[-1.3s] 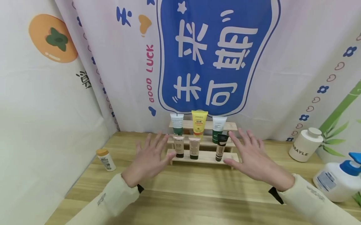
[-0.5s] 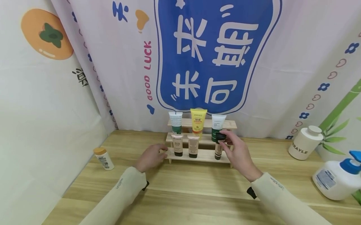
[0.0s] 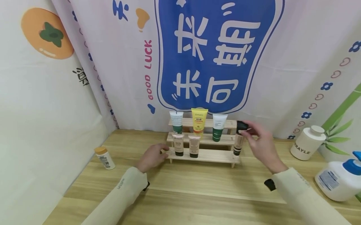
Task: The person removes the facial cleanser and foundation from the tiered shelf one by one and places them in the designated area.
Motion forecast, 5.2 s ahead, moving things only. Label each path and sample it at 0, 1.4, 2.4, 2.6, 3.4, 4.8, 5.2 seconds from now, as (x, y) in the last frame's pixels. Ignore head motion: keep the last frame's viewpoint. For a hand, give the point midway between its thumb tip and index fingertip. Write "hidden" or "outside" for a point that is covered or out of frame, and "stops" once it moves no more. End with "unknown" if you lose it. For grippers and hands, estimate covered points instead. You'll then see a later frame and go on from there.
slim black and beige foundation tube: (240, 138) (242, 158) stops
beige foundation tube with black cap: (194, 147) (194, 147) (194, 147) (194, 147) (193, 147) (254, 156) (251, 159)
right hand: (236, 128) (235, 146) (229, 122) (215, 129) (189, 140) (247, 143) (245, 148)

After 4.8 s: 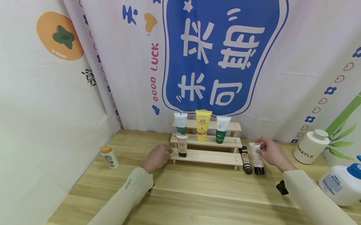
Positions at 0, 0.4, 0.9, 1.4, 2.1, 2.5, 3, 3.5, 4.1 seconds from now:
beige BB cream tube with black cap: (182, 146) (182, 146) (182, 146) (182, 146) (182, 146) (182, 146) (182, 146) (187, 147) (212, 144)
right hand: (250, 146) (248, 150) (247, 151) (242, 139) (203, 148) (184, 145) (179, 141) (183, 140) (210, 138)

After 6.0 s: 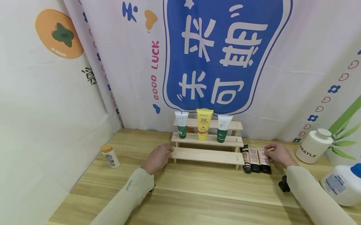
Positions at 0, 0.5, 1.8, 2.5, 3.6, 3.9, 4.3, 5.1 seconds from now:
white and green cleanser tube: (223, 129) (223, 129) (239, 142) (258, 181) (252, 194) stops
right hand: (260, 150) (241, 127) (237, 132) (251, 164) (246, 178) (245, 169) (221, 139) (201, 117)

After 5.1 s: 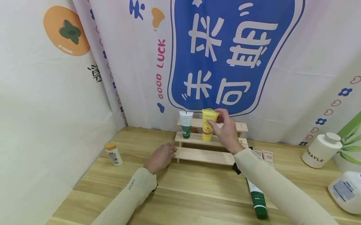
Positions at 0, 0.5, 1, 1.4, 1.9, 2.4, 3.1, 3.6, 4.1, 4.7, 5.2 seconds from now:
yellow cleanser tube: (209, 125) (218, 131) (249, 138) (270, 160) (284, 199) (279, 203) (278, 204) (281, 221) stops
right hand: (207, 117) (214, 122) (247, 128) (266, 146) (271, 174) (268, 180) (266, 181) (254, 169) (218, 145) (188, 123) (182, 119)

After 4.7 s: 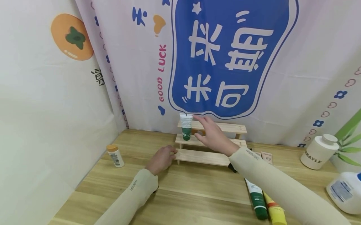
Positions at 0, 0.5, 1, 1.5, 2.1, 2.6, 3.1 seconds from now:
white and green tube with dense print: (186, 127) (186, 127) (189, 129) (201, 131) (250, 141) (295, 183) (293, 203)
right hand: (188, 124) (182, 120) (188, 122) (198, 123) (248, 131) (288, 165) (283, 183)

